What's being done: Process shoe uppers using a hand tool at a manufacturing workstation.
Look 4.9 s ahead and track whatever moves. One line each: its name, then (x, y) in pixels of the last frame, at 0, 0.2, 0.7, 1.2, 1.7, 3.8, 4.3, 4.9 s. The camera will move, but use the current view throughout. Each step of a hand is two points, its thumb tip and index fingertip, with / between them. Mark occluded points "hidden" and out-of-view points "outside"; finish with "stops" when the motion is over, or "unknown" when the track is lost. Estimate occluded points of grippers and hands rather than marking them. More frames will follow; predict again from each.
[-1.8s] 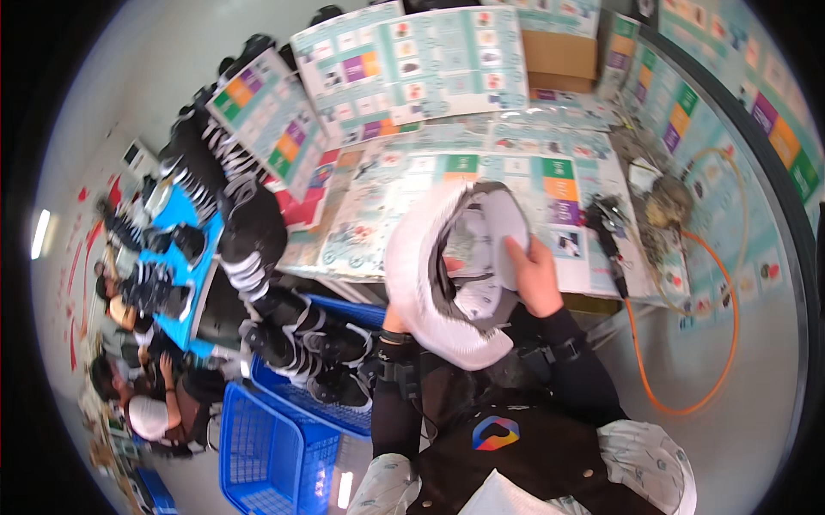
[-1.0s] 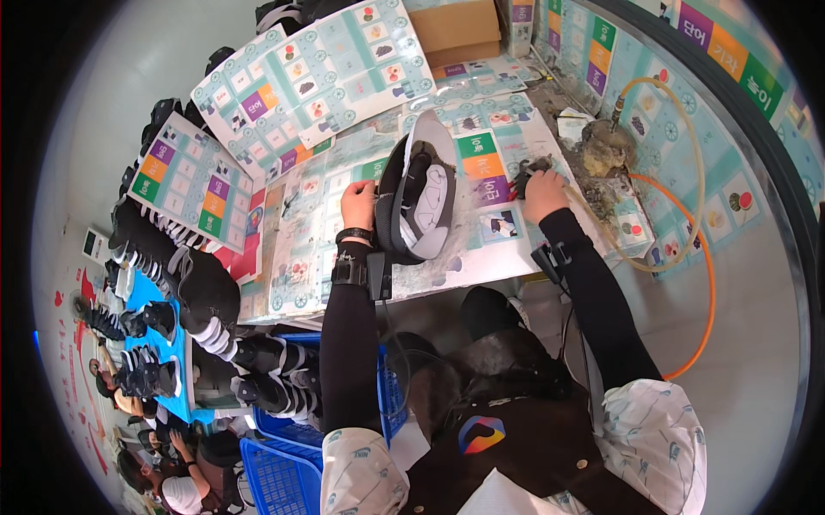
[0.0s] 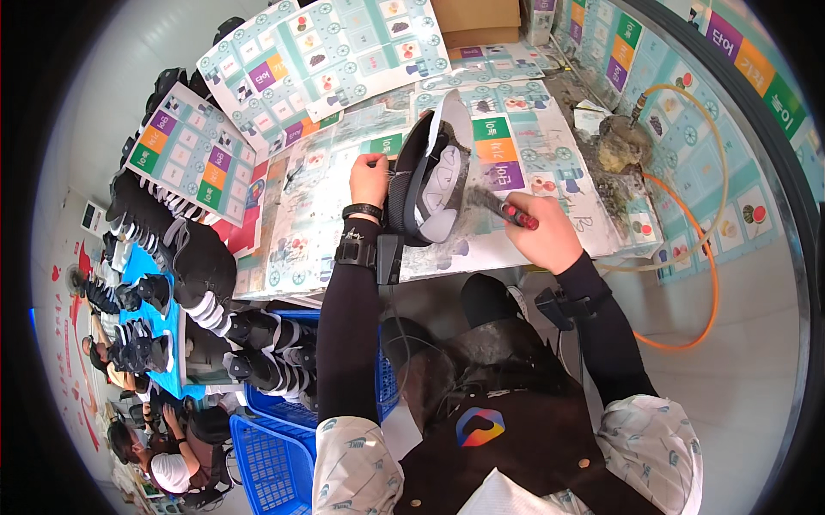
black shoe upper with grey lining: (429, 174) (430, 174) (435, 176) (449, 181) (428, 167) (410, 198) (417, 189) (416, 191)
spray gun with red handle and hoses: (503, 209) (496, 214) (505, 211) (507, 213) (508, 197) (482, 224) (488, 200) (479, 203)
right hand: (516, 215)/(511, 209) (513, 219)/(508, 213) (517, 227)/(514, 222) (521, 237)/(511, 218) (514, 213)/(514, 199) (505, 237)/(498, 224) (501, 212)/(497, 192) (497, 208)/(489, 197)

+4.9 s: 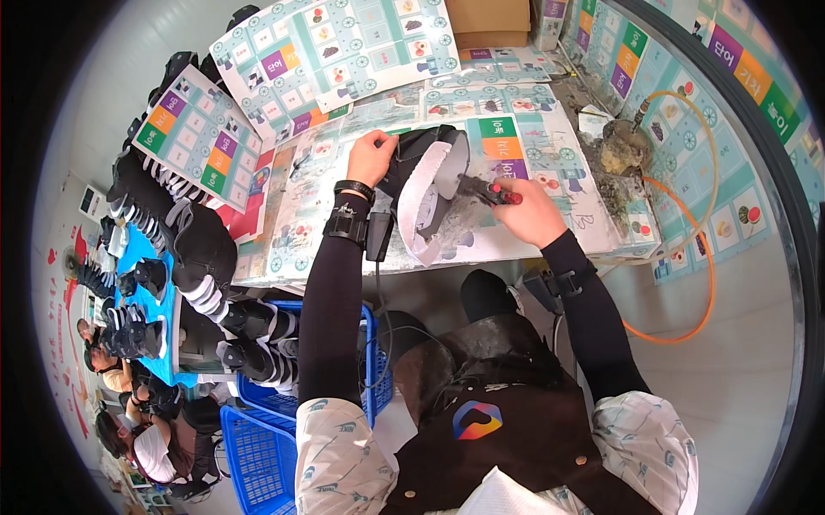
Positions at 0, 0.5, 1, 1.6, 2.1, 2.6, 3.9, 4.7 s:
black shoe upper with grey lining: (423, 184) (425, 190) (417, 200) (414, 201) (418, 201) (418, 201) (439, 196) (397, 164)
spray gun with red handle and hoses: (489, 192) (497, 188) (479, 206) (470, 218) (485, 205) (481, 224) (545, 217) (612, 221)
left hand: (397, 134)/(389, 144) (396, 139)/(388, 148) (385, 149)/(379, 160) (383, 151)/(377, 161) (384, 151)/(378, 162) (384, 152)/(378, 163) (459, 186)/(444, 172) (364, 121)/(367, 109)
right hand: (503, 202)/(495, 191) (507, 200)/(503, 183) (484, 220)/(479, 205) (478, 237)/(469, 222) (488, 228)/(486, 218) (493, 249)/(497, 244) (550, 239)/(542, 228) (610, 244)/(602, 218)

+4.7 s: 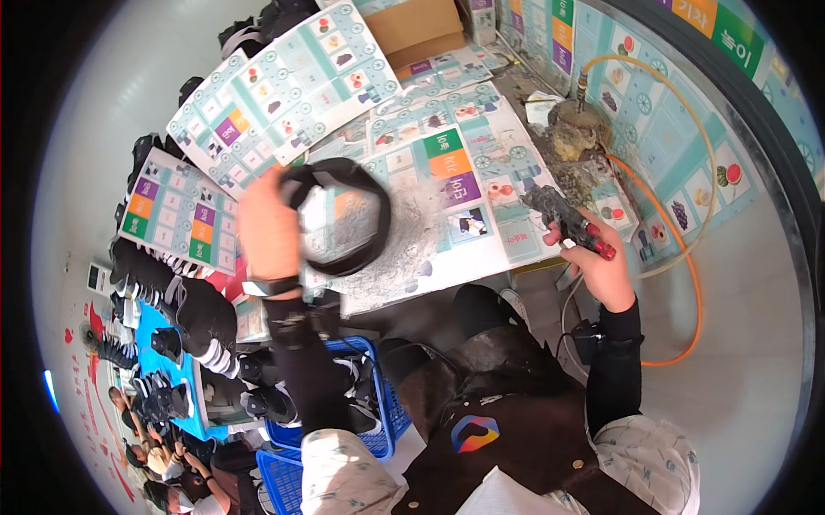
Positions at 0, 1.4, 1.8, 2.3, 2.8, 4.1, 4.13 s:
black shoe upper with grey lining: (335, 216) (393, 172) (350, 165) (371, 170) (360, 195) (368, 220) (368, 219)
spray gun with red handle and hoses: (567, 220) (477, 213) (494, 211) (472, 206) (467, 217) (461, 252) (461, 252)
left hand: (294, 186)/(295, 172) (443, 157)/(442, 148) (384, 151)/(392, 131) (417, 174)/(414, 164) (400, 214)/(393, 197) (401, 264)/(392, 247) (401, 263)/(392, 246)
right hand: (568, 246)/(556, 219) (497, 222)/(495, 214) (503, 231)/(494, 213) (490, 213)/(489, 203) (480, 231)/(480, 215) (476, 272)/(481, 265) (476, 271)/(480, 262)

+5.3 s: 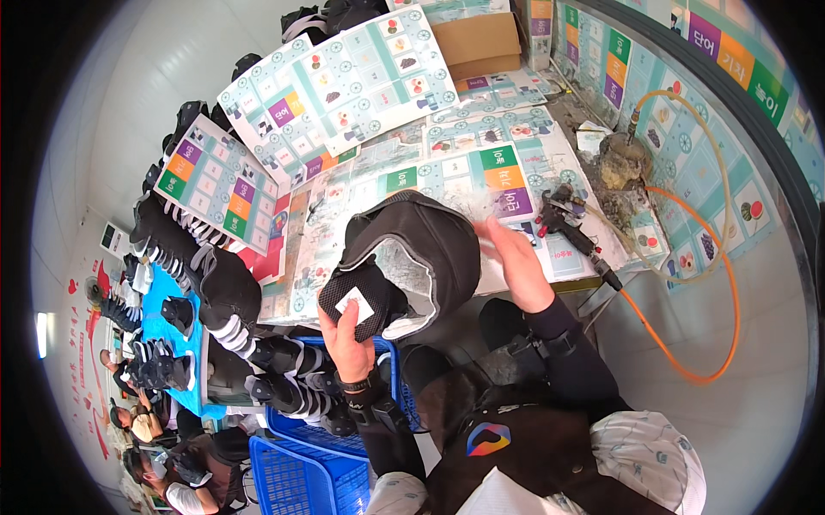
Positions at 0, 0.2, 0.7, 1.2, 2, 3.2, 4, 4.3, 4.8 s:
black shoe upper with grey lining: (406, 261) (410, 273) (412, 220) (430, 223) (426, 222) (413, 200) (412, 197) (417, 221) (414, 223)
spray gun with red handle and hoses: (567, 225) (567, 225) (555, 208) (536, 236) (548, 244) (541, 269) (524, 281) (519, 280) (512, 285)
left hand: (349, 303)/(332, 276) (355, 309)/(338, 281) (370, 212)/(376, 213) (405, 198)/(399, 209) (383, 199)/(383, 206) (391, 165)/(386, 156) (383, 167)/(386, 156) (387, 194)/(396, 183) (384, 200)/(394, 187)
right hand: (489, 217)/(466, 220) (444, 214)/(454, 224) (562, 219)/(567, 205) (527, 265)/(519, 252) (540, 267)/(533, 252) (536, 291)/(536, 278) (522, 300)/(519, 283) (519, 298)/(518, 288) (515, 301)/(512, 288)

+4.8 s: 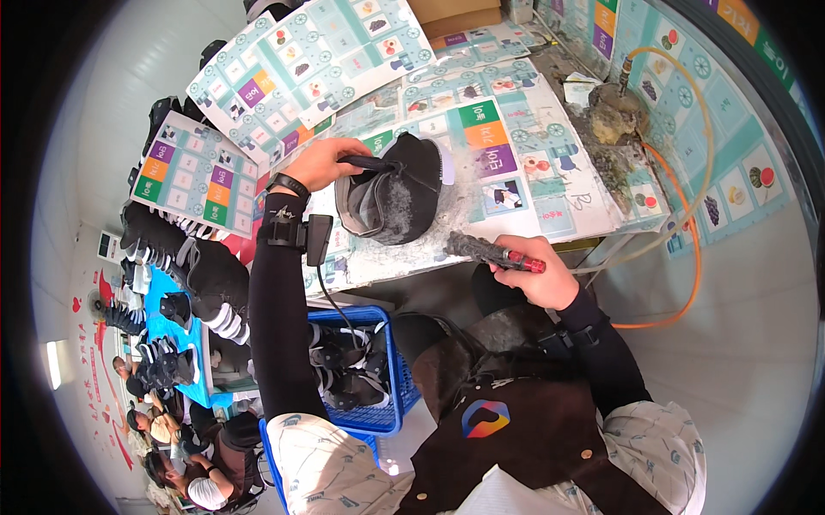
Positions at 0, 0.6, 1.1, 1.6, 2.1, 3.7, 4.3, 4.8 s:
black shoe upper with grey lining: (393, 189) (393, 188) (402, 185) (314, 255) (103, 330) hidden hidden hidden
spray gun with red handle and hoses: (494, 254) (487, 265) (506, 234) (560, 137) (562, 159) stops
black shoe upper with grey lining: (215, 274) (215, 274) (215, 274) (215, 274) (215, 274) (395, 264) (462, 245) (461, 248)
left hand: (359, 168)/(369, 153) (359, 167)/(370, 153) (372, 156)/(376, 144) (279, 278)/(262, 268) (81, 342)/(89, 332) (305, 290)/(292, 267) (398, 263)/(396, 249) (400, 261)/(401, 260)
right hand: (501, 269)/(498, 255) (497, 279)/(496, 270) (507, 258)/(507, 249) (562, 155)/(568, 118) (503, 203)/(492, 190) (380, 262)/(342, 223) (480, 250)/(475, 221) (487, 238)/(489, 232)

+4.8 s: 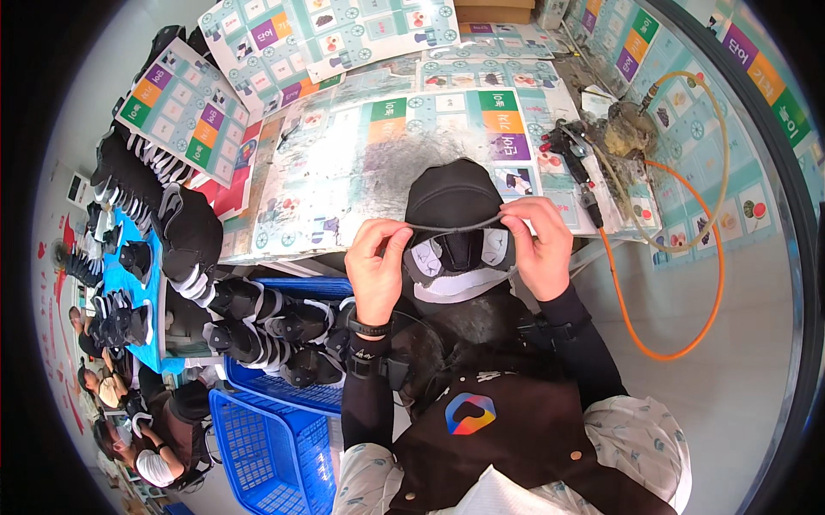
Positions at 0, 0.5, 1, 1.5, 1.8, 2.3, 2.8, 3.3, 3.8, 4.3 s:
spray gun with red handle and hoses: (571, 157) (571, 157) (571, 157) (571, 157) (565, 146) (573, 154) (505, 204) (521, 177) (494, 206) (516, 189)
black shoe upper with grey lining: (455, 228) (452, 238) (418, 215) (452, 144) (454, 138) (430, 155) (428, 152) (437, 153) (439, 157) (442, 158)
left hand: (407, 226)/(408, 225) (407, 193)/(416, 201) (361, 177)/(377, 164) (423, 123)/(427, 121) (434, 111)/(428, 111) (407, 108)/(404, 108) (403, 118)/(399, 128) (406, 116)/(402, 124) stops
right hand: (506, 215)/(509, 209) (481, 225)/(470, 180) (500, 177)/(505, 175) (495, 207)/(498, 224) (558, 164)/(579, 146) (574, 176)/(565, 161) (514, 218)/(509, 204) (529, 193)/(524, 180) (506, 218)/(498, 205) (526, 207)/(521, 193)

